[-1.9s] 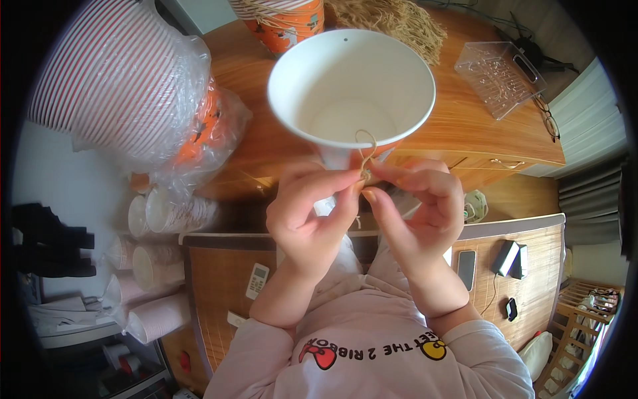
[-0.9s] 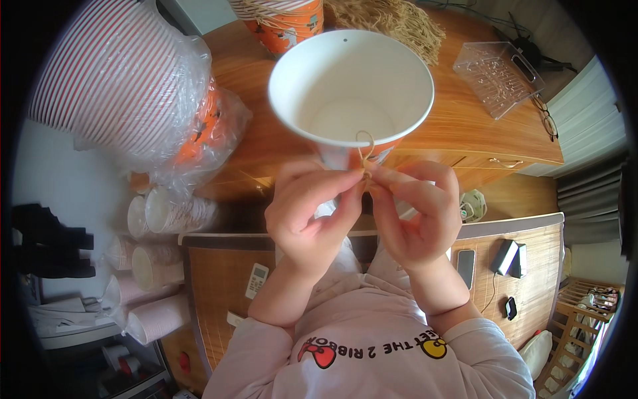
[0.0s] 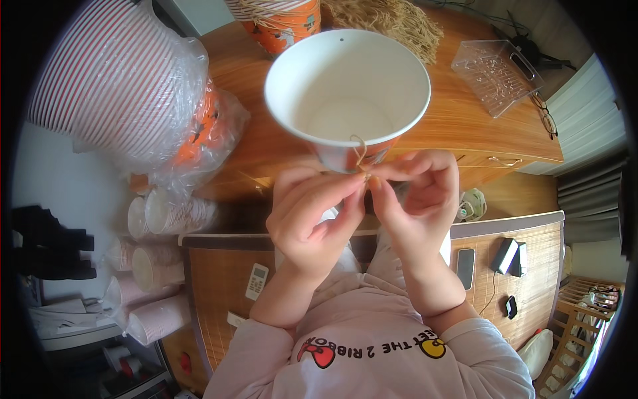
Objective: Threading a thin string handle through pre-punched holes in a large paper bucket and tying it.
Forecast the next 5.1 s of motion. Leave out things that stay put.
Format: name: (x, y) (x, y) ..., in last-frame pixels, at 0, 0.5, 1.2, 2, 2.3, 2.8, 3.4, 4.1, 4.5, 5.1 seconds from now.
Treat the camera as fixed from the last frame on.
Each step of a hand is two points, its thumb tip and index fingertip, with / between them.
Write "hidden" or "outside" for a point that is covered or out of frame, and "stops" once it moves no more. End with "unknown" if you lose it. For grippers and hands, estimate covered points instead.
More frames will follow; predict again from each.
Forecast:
thin tan string handle: (363, 169) (362, 169) (360, 167) (364, 169) (365, 169) (367, 182) (364, 176) (354, 165) (352, 170) (375, 178)
left hand: (354, 187)/(357, 173) (353, 185)/(354, 171) (342, 180)/(346, 173) (353, 189)/(357, 179) (352, 186)/(355, 175) (332, 200)/(318, 164) (354, 179)/(360, 167) (352, 166)/(370, 152) (331, 168)/(366, 153) (350, 171)/(366, 168)
right hand: (370, 183)/(408, 168) (373, 184)/(405, 165) (371, 185)/(402, 184) (372, 182)/(407, 184) (380, 188)/(424, 193) (378, 193)/(420, 191) (383, 191)/(420, 188) (366, 193)/(412, 220) (376, 188)/(412, 211) (397, 186)/(427, 179)

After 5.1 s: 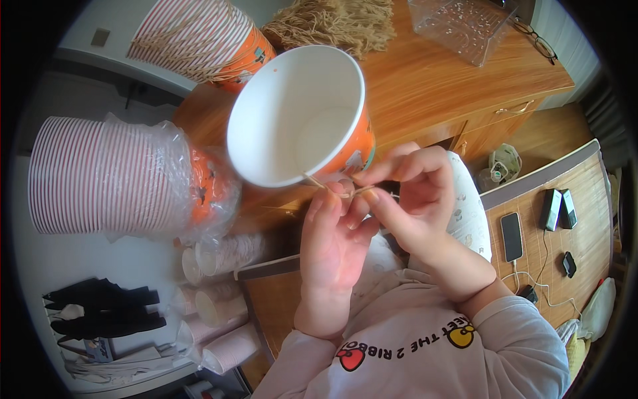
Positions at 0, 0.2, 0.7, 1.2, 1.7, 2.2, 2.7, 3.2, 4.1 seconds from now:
thin tan string handle: (345, 195) (345, 195) (340, 203) (342, 203) (336, 198) (332, 195) (334, 196) (333, 195) (343, 202)
left hand: (319, 195)/(334, 188) (318, 190)/(334, 181) (315, 200)/(338, 188) (321, 202)/(339, 195) (332, 204)/(344, 196) (330, 200)/(346, 204) (338, 200)/(346, 206) (329, 204)/(350, 191) (316, 206)/(335, 195)
right hand: (370, 194)/(402, 176) (359, 203)/(388, 177) (358, 205)/(384, 203) (355, 214)/(385, 220) (357, 205)/(393, 219) (353, 203)/(389, 219) (356, 203)/(391, 219) (362, 203)/(396, 213) (366, 215)/(392, 185)

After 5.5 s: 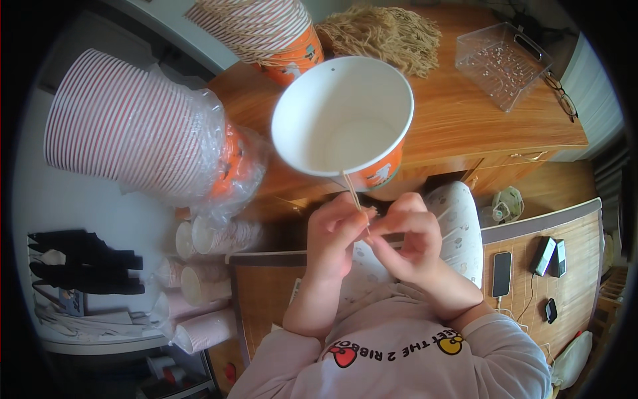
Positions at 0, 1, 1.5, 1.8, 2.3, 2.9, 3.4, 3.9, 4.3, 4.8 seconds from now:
large orange paper bucket with white interior: (343, 123) (348, 135) (374, 272) (363, 267) (376, 210) (350, 142) stops
thin tan string handle: (358, 206) (349, 252) (369, 288) (351, 255) (387, 187) (388, 136) (420, 154) (414, 162) (420, 157) (421, 154)
left hand: (362, 216)/(368, 211) (392, 187)/(270, 171) (276, 207)/(353, 204) (298, 185)/(367, 193) (273, 182)/(282, 163) (396, 215)/(427, 207) (372, 227)/(401, 198) (333, 259)/(365, 272) (374, 252)/(377, 253) (385, 243)/(374, 242)
right hand: (367, 235)/(385, 220) (353, 316)/(344, 318) (448, 267)/(454, 273) (426, 239)/(435, 240) (451, 247)/(463, 238) (404, 195)/(411, 188) (451, 245)/(456, 239) (442, 251)/(467, 242) (397, 246)/(426, 213) (383, 261)/(420, 224)

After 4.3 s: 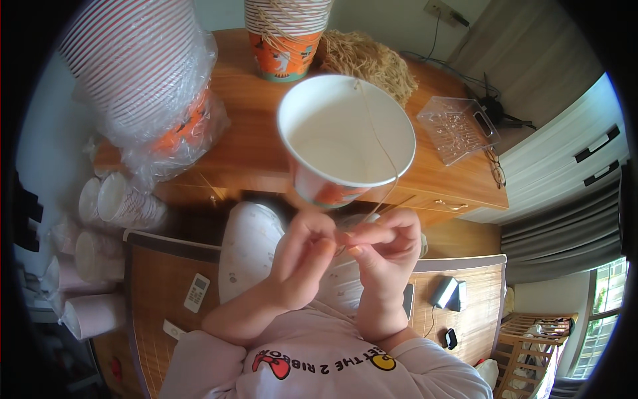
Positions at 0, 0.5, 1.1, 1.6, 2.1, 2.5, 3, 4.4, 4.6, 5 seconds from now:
thin tan string handle: (395, 172) (394, 170) (392, 166) (378, 139) (385, 150) (393, 173) (387, 175) (384, 162) (383, 154) (383, 154)
left hand: (331, 247)/(330, 250) (334, 243)/(325, 240) (329, 204)/(319, 207) (328, 194)/(317, 193) (310, 200)/(335, 204) (326, 201)/(337, 199) (332, 212)/(336, 200) (322, 202)/(322, 190) (317, 195)/(321, 186) (316, 200)/(318, 189)
right hand: (353, 245)/(383, 221) (337, 257)/(381, 227) (373, 225)/(407, 216) (332, 196)/(344, 170) (329, 249)/(323, 202) (338, 224)/(357, 217) (343, 238)/(351, 227) (338, 204)/(350, 197) (334, 199)/(345, 191) (334, 195)/(350, 186)

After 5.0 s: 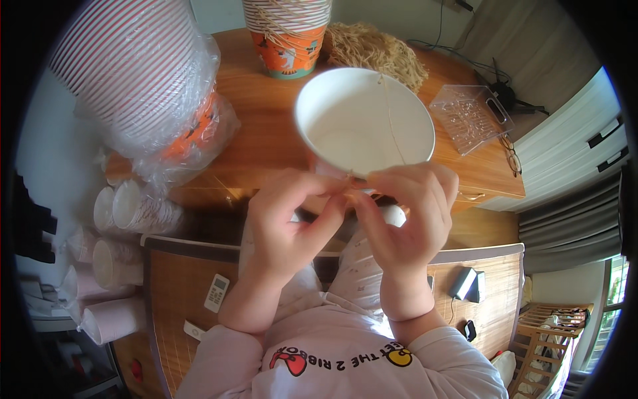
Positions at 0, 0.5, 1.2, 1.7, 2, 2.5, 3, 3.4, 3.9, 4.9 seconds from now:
thin tan string handle: (399, 150) (398, 147) (398, 149) (399, 151) (403, 163) (405, 165) (410, 165) stops
right hand: (351, 194)/(367, 184) (350, 196)/(363, 177) (352, 196)/(374, 179) (354, 192)/(378, 176) (360, 192)/(386, 186) (356, 199)/(384, 190) (366, 196)/(390, 188) (362, 197)/(388, 188) (363, 196)/(390, 185) (366, 202)/(393, 190)

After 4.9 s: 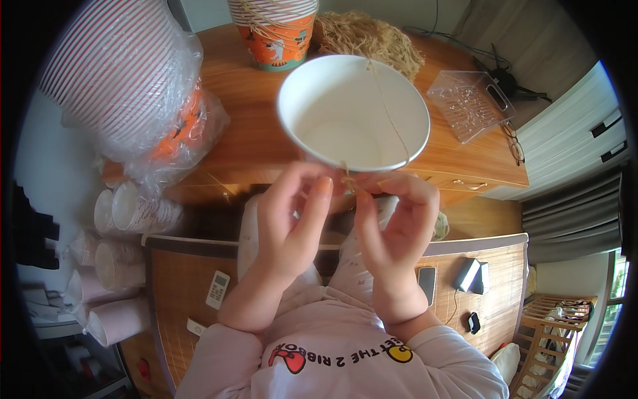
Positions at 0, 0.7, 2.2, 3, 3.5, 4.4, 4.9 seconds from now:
left hand: (324, 182)/(329, 178) (343, 188)/(345, 179) (345, 199)/(346, 192) (337, 192)/(343, 187) (342, 192)/(348, 192) (338, 184)/(347, 184) (337, 195)/(338, 196)
right hand: (358, 196)/(385, 182) (356, 195)/(381, 183) (353, 199)/(376, 187) (353, 207)/(381, 202) (358, 202)/(378, 210) (367, 210)/(401, 203) (354, 209)/(377, 193)

